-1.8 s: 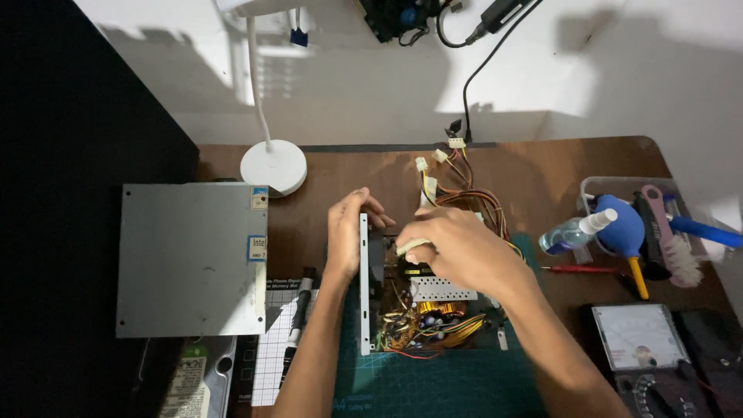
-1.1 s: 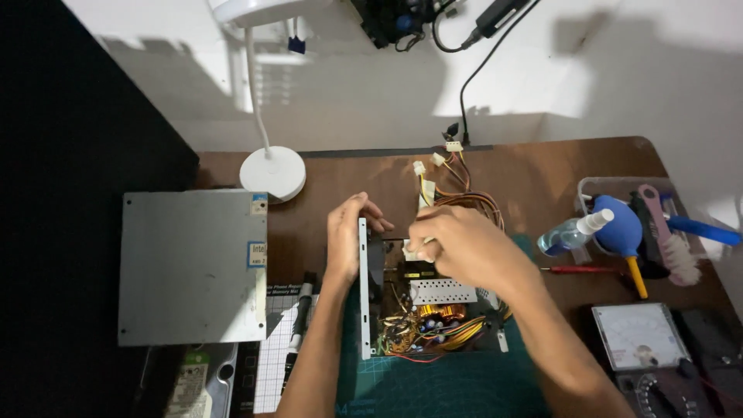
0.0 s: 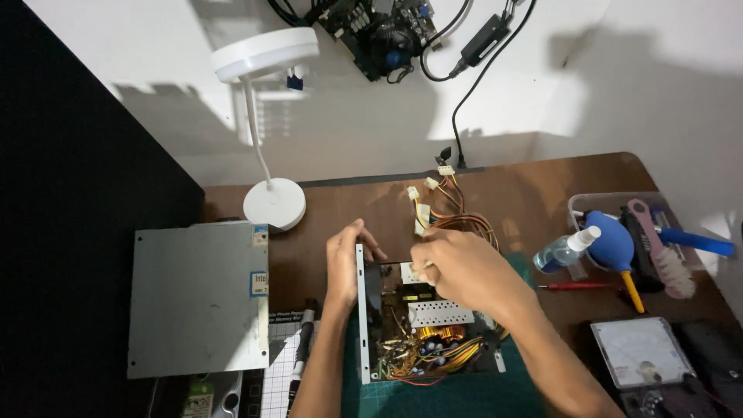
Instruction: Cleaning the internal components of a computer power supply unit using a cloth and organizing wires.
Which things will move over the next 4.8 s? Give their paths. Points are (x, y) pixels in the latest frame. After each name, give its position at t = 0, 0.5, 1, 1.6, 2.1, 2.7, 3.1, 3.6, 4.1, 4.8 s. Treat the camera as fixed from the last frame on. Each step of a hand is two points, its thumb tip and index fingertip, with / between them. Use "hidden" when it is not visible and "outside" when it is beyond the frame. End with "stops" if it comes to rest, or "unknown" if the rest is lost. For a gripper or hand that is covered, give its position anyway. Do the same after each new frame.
small crumpled pale yellow cloth: (420, 271) (420, 268) (419, 267) (445, 291) (426, 303) (447, 314) (434, 304) (441, 294) (414, 311) (422, 272)
right hand: (437, 268)/(434, 279) (429, 265)/(435, 279) (426, 266)/(438, 280) (436, 310)/(447, 316) (433, 309)/(433, 317) (452, 319)/(457, 317) (437, 312)/(439, 315) (461, 285)/(469, 302) (431, 307)/(415, 306) (443, 262)/(426, 263)

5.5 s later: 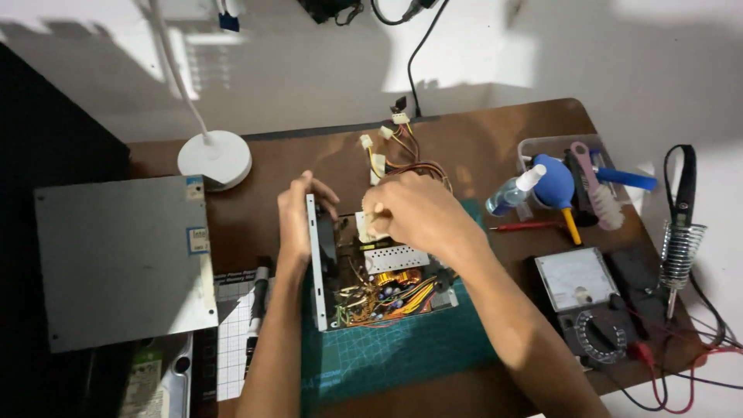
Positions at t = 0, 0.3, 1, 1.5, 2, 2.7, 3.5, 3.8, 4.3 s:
small crumpled pale yellow cloth: (368, 225) (366, 225) (367, 226) (385, 221) (382, 222) (368, 210) (358, 220) stops
right hand: (378, 225)/(380, 225) (371, 235)/(363, 211) (376, 235)/(368, 226) (390, 240)/(384, 213) (390, 239)/(382, 217) (372, 208)/(362, 208) (352, 225)/(340, 215) (348, 225)/(340, 216) (351, 227)/(344, 222)

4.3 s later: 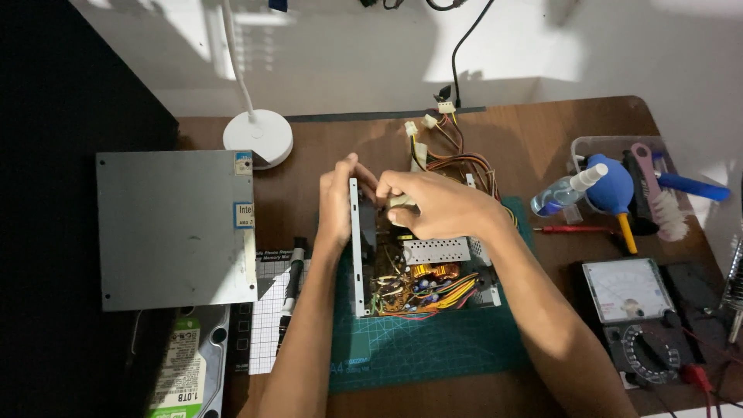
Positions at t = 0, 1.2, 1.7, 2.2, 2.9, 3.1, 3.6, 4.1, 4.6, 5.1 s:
small crumpled pale yellow cloth: (401, 204) (404, 195) (402, 193) (395, 175) (403, 183) (397, 175) (402, 171) (390, 185) (402, 169) (391, 182)
right hand: (393, 214)/(386, 208) (394, 206)/(394, 214) (387, 206)/(396, 197) (401, 182)/(389, 177) (389, 202)/(390, 192) (407, 185)/(386, 163) (399, 178)/(388, 174) (400, 180)/(388, 184) (396, 178)/(390, 168) (397, 187)/(376, 181)

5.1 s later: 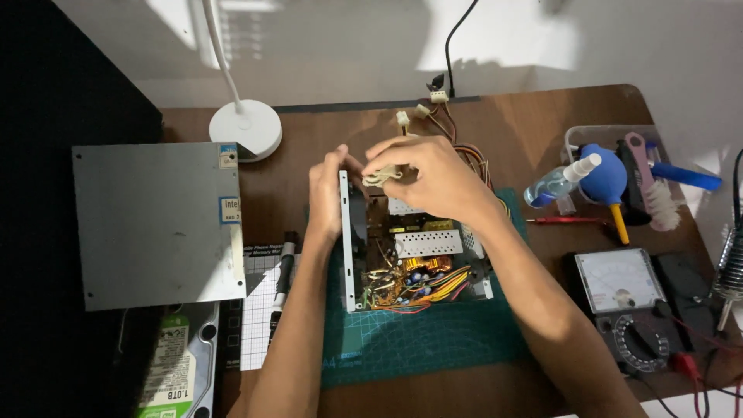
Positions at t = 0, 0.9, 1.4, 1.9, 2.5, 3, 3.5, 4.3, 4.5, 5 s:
small crumpled pale yellow cloth: (382, 175) (386, 175) (381, 166) (380, 175) (408, 189) (401, 201) (402, 206) (406, 206) (406, 203) (414, 197)
right hand: (388, 180)/(367, 174) (396, 165)/(393, 161) (384, 172)/(381, 164) (384, 174)/(376, 173) (424, 201)/(398, 190) (417, 212)/(421, 210) (413, 223)/(388, 196) (409, 232)/(396, 211) (410, 224)/(405, 210) (413, 210)/(411, 209)

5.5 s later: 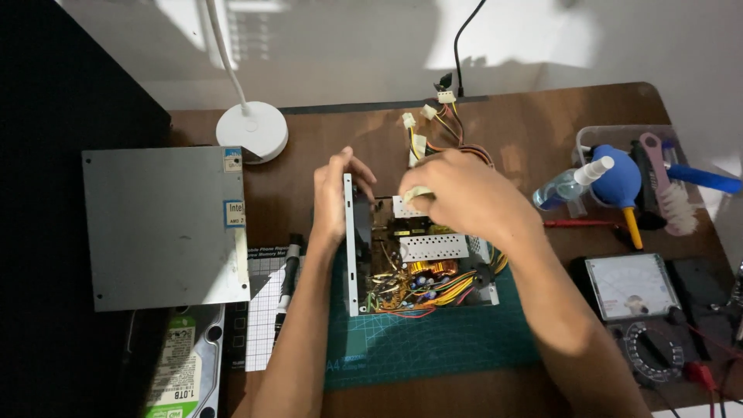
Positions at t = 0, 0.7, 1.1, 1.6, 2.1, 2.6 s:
small crumpled pale yellow cloth: (416, 195) (413, 198) (392, 196) (405, 205) (404, 209) (408, 212)
right hand: (414, 208)/(406, 212) (413, 209)/(400, 204) (398, 207)/(416, 194) (414, 211)/(395, 207) (410, 227)/(409, 225) (411, 215)/(412, 210)

